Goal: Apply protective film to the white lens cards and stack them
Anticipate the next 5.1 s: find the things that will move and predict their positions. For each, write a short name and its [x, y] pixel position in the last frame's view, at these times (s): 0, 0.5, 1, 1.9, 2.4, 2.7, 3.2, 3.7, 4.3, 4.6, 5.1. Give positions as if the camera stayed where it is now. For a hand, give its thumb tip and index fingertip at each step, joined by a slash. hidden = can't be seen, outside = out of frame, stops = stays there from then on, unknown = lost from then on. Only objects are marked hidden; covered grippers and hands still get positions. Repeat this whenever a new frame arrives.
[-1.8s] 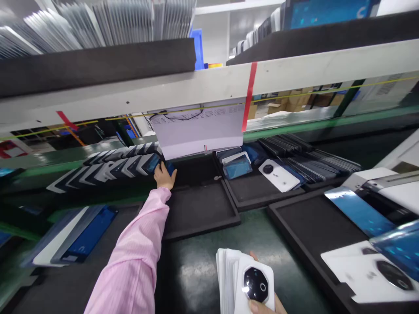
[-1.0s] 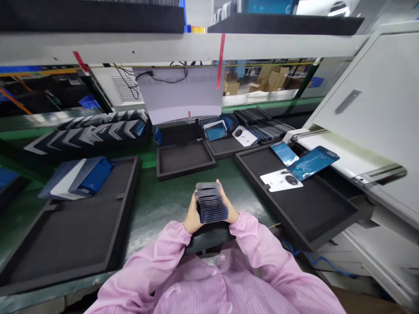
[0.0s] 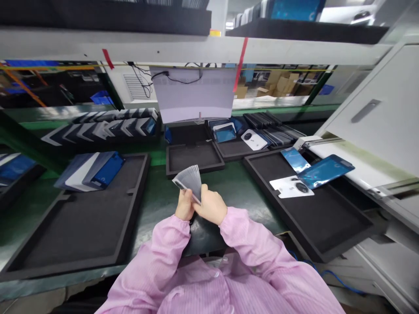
stack of white phone back covers with blue undersides: [189, 182] [200, 208] [210, 200] [197, 186] [196, 182] [190, 184] [189, 184] [194, 184] [192, 181] stops
left hand: [190, 187]/[194, 182] [182, 190]/[214, 196] [210, 210]/[210, 197] [198, 200]/[198, 185] [198, 194]/[195, 183] [199, 193]/[198, 182] [198, 192]/[198, 183] [203, 197]/[199, 184] [199, 193]/[193, 181] stops
right hand: [194, 206]/[200, 194] [208, 184]/[198, 178] [209, 183]/[210, 172] [205, 185]/[204, 181] [212, 180]/[211, 178] [217, 177]/[214, 178] [218, 177]/[215, 177] [207, 186]/[205, 181] [211, 180]/[211, 177] [209, 183]/[208, 177] [211, 179]/[211, 174]

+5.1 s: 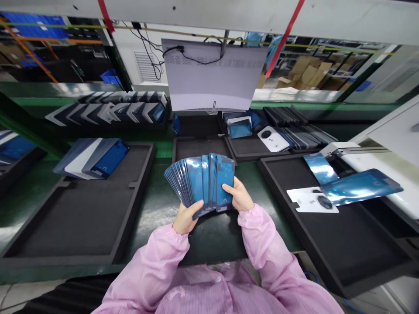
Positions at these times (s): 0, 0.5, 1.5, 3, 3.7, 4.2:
right hand: [222, 185]/[222, 177] [223, 184]/[224, 174] [222, 186]/[224, 172] [217, 192]/[221, 174] [223, 185]/[228, 171] [219, 190]/[223, 173]

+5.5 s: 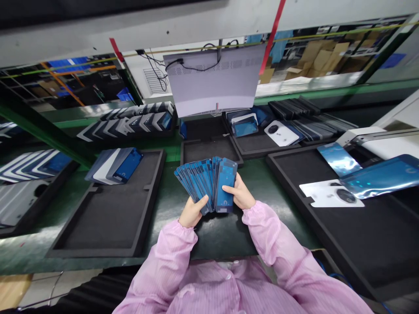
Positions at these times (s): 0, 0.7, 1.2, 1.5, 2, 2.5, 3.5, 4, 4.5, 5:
stack of white phone back covers with blue undersides: [208, 184] [207, 182] [207, 183] [206, 183] [207, 182] [213, 197] [207, 183] [183, 184] [207, 205] [215, 208]
white phone back cover with black lens: hidden hidden hidden hidden hidden hidden hidden [189, 182] [209, 204] [216, 207]
left hand: [209, 196]/[207, 187] [209, 195]/[206, 185] [207, 199]/[205, 187] [208, 197]/[207, 186] [217, 203]/[214, 188] [218, 216]/[192, 180] [215, 198]/[205, 181] [194, 191]/[199, 183] [202, 207]/[218, 199] [210, 193]/[208, 185]
right hand: [223, 187]/[228, 170] [224, 185]/[229, 168] [223, 184]/[227, 168] [223, 185]/[228, 168] [216, 198]/[226, 167] unknown

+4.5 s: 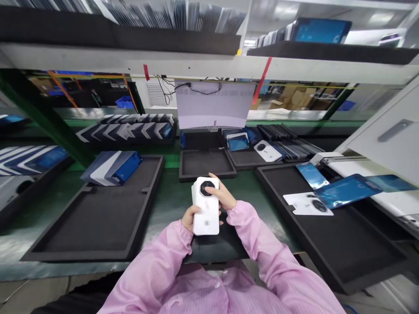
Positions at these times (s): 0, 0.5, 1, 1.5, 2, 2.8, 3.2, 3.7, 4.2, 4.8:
white phone back cover with black lens: [208, 206] [213, 209] [210, 209] [209, 206] [209, 207] [207, 202] [208, 202] [207, 203] [208, 203] [238, 187]
left hand: [202, 208]/[215, 202] [208, 197]/[205, 191] [210, 200]/[206, 196] [209, 200]/[204, 194] [210, 201]/[203, 193] [208, 198]/[206, 197] stops
right hand: [207, 188]/[209, 174] [212, 191]/[215, 180] [216, 188]/[212, 183] [211, 193]/[214, 182] [212, 190]/[213, 190] [212, 204]/[213, 193] [212, 204]/[212, 193] [212, 205]/[213, 195] [212, 201]/[211, 189] [241, 181]/[250, 174]

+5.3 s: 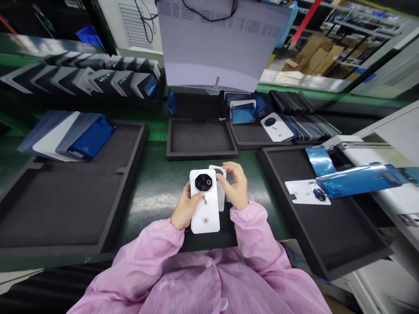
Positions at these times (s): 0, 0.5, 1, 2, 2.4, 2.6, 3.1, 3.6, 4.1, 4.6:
white phone back cover with black lens: [205, 201] [206, 201] [201, 195] [201, 195] [201, 195] [201, 196] [206, 200] [221, 186] [216, 181] [216, 181]
right hand: [217, 175]/[220, 169] [211, 183]/[212, 185] [208, 198]/[213, 193] [209, 199]/[204, 203] [208, 198]/[204, 201] [208, 195]/[204, 198] [208, 187]/[215, 167] [221, 174]/[229, 161] [208, 182]/[211, 176] [210, 181]/[213, 178]

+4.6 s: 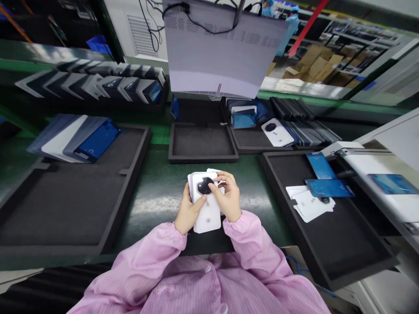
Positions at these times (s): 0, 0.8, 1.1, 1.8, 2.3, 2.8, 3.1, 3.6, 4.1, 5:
white phone back cover with black lens: [207, 201] [205, 199] [204, 198] [205, 201] [252, 179] [219, 190] [216, 182] stops
right hand: [211, 184]/[214, 182] [211, 197]/[215, 192] [211, 198]/[212, 192] [208, 190]/[218, 168] [259, 171]/[273, 165] [220, 178]/[223, 173] [213, 185]/[216, 183] [211, 198]/[212, 200] [210, 200]/[216, 194] [211, 196]/[207, 195]

